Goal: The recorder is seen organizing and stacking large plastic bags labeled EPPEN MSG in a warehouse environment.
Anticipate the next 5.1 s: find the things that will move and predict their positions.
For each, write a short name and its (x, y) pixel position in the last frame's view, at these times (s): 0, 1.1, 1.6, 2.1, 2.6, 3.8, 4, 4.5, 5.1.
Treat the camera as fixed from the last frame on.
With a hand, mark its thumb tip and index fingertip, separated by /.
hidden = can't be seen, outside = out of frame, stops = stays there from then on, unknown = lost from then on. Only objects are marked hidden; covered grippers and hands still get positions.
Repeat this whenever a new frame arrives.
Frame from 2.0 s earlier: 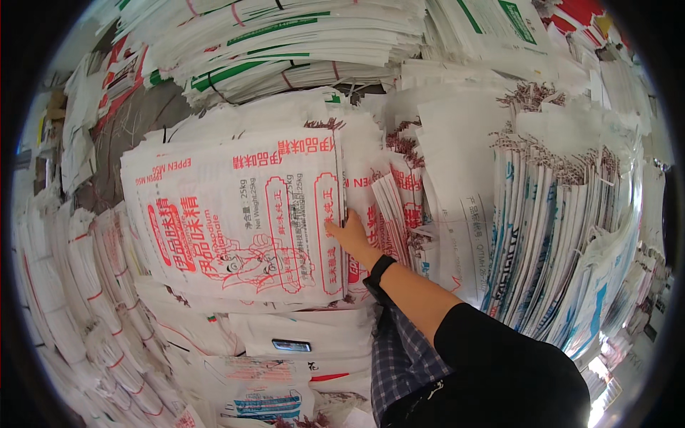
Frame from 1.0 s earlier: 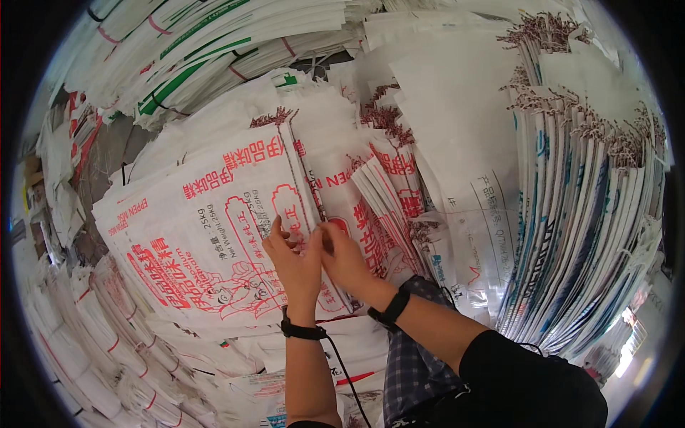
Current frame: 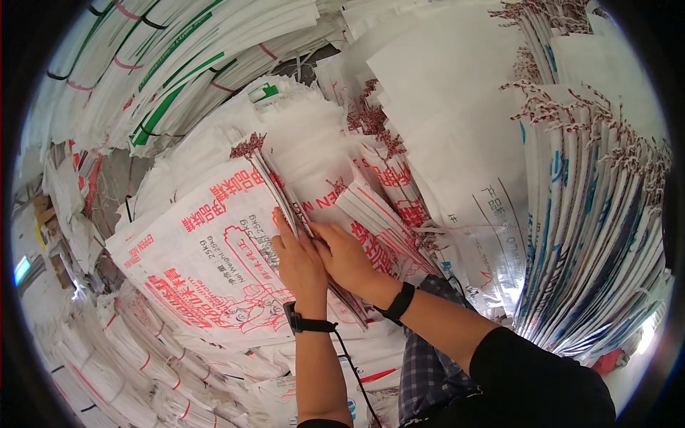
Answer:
bunch of white woven bags with red EPPEN MSG print: (219, 257) (218, 257) (215, 259) (171, 344) (214, 261) outside outside outside (292, 337)
left hand: (303, 232)/(274, 212) (295, 237)/(267, 214) (298, 226)/(266, 207) (203, 353)/(177, 338) (289, 237)/(263, 209) outside outside unknown
right hand: (317, 243)/(314, 219) (321, 253)/(318, 229) (312, 272)/(303, 253) (315, 258)/(317, 233) (316, 261)/(311, 241) (339, 373)/(337, 362) (341, 357)/(338, 371) (131, 385)/(130, 355) (383, 265)/(381, 252)

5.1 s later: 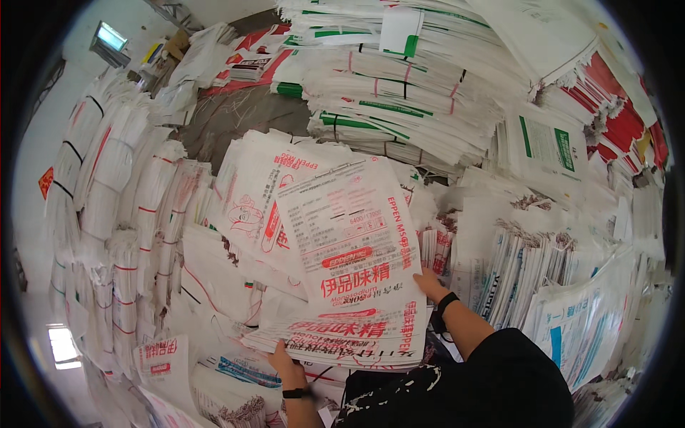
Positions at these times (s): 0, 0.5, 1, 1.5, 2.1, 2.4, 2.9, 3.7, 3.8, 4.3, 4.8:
bunch of white woven bags with red EPPEN MSG print: (348, 273) (292, 296) outside outside outside outside outside outside outside outside outside
left hand: (280, 342)/(275, 337) (209, 357)/(210, 348) unknown
right hand: (411, 275)/(411, 273) (379, 277)/(375, 273) (127, 338)/(128, 317) (202, 422)/(201, 420) (203, 417)/(206, 414) (203, 418)/(206, 414) (201, 420)/(206, 416) outside outside outside outside

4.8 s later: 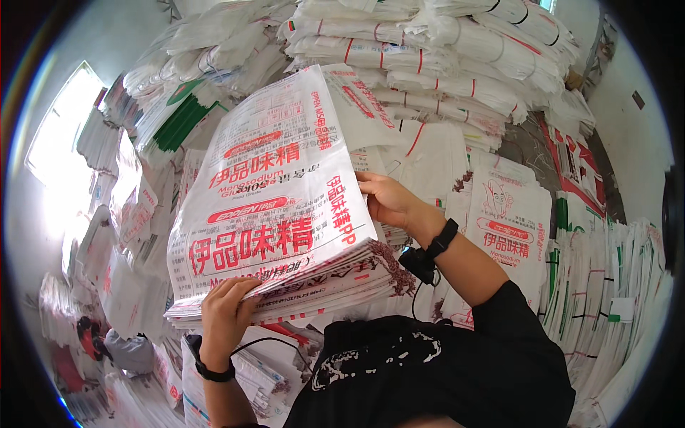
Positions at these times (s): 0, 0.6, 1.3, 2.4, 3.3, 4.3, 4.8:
bunch of white woven bags with red EPPEN MSG print: (268, 193) (258, 171) (213, 138) (266, 189) (273, 203) (248, 226) (249, 227)
left hand: (255, 298)/(254, 284) (169, 211)/(170, 225) (113, 116)/(114, 117) (240, 268)/(241, 235) (197, 317)/(198, 303) (154, 321)/(157, 306) (157, 316)/(163, 298)
right hand: (352, 182)/(339, 179) (354, 189)/(348, 174) (311, 98)/(289, 126) (364, 199)/(335, 211) (379, 272)/(385, 285) (387, 237)/(375, 216) (388, 236)/(387, 215)

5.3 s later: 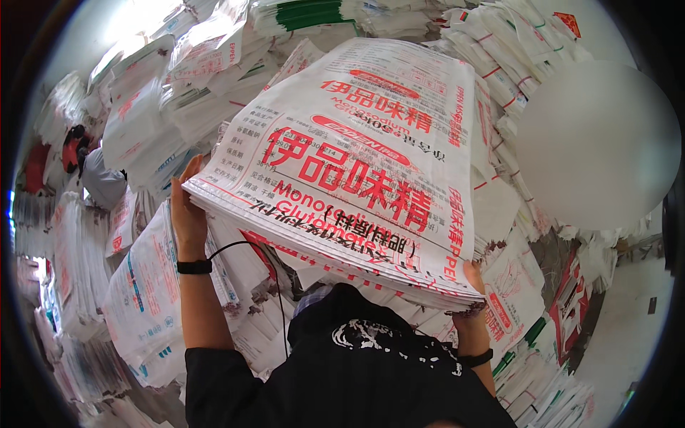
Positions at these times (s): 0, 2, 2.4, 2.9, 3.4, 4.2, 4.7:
bunch of white woven bags with red EPPEN MSG print: (353, 160) (446, 170) (446, 170) hidden hidden hidden hidden
bunch of white woven bags with red EPPEN MSG and corn mascot print: (512, 294) (512, 294) (512, 294) (512, 294) (476, 338) (479, 336) (473, 364)
left hand: (176, 178)/(200, 161) (323, 277)/(321, 276) (364, 296)/(365, 295) (389, 263)/(391, 256) (555, 312)/(559, 303) (438, 384)/(455, 382) (442, 381)/(454, 382)
right hand: (468, 261)/(458, 250) (437, 351)/(431, 346) (423, 363)/(420, 359) (410, 378)/(409, 374) (423, 367)/(420, 367) (437, 363)/(433, 371) (439, 370)/(435, 372)

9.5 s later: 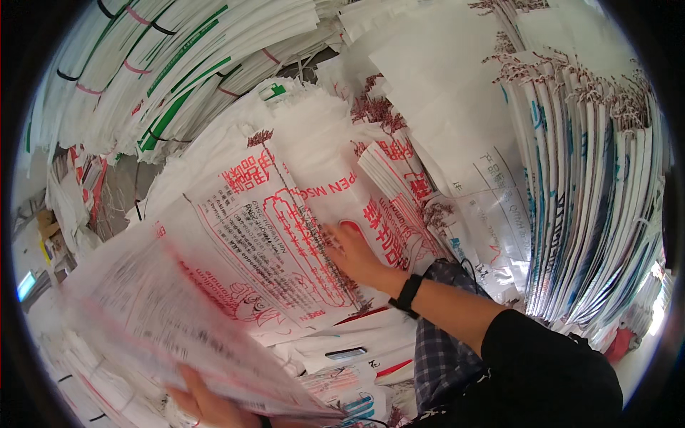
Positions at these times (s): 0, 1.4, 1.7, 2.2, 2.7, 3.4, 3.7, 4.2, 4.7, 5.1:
bunch of white woven bags with red EPPEN MSG and corn mascot print: (171, 326) (200, 263) (187, 310) (202, 406) outside outside hidden (168, 363) (159, 402) (150, 400)
left hand: (181, 367)/(176, 337) (275, 233)/(257, 232) (278, 315)/(267, 310) outside unknown
right hand: (329, 251)/(327, 225) (309, 289)/(295, 273) (324, 281)/(303, 263) outside outside (225, 392)/(188, 334) unknown

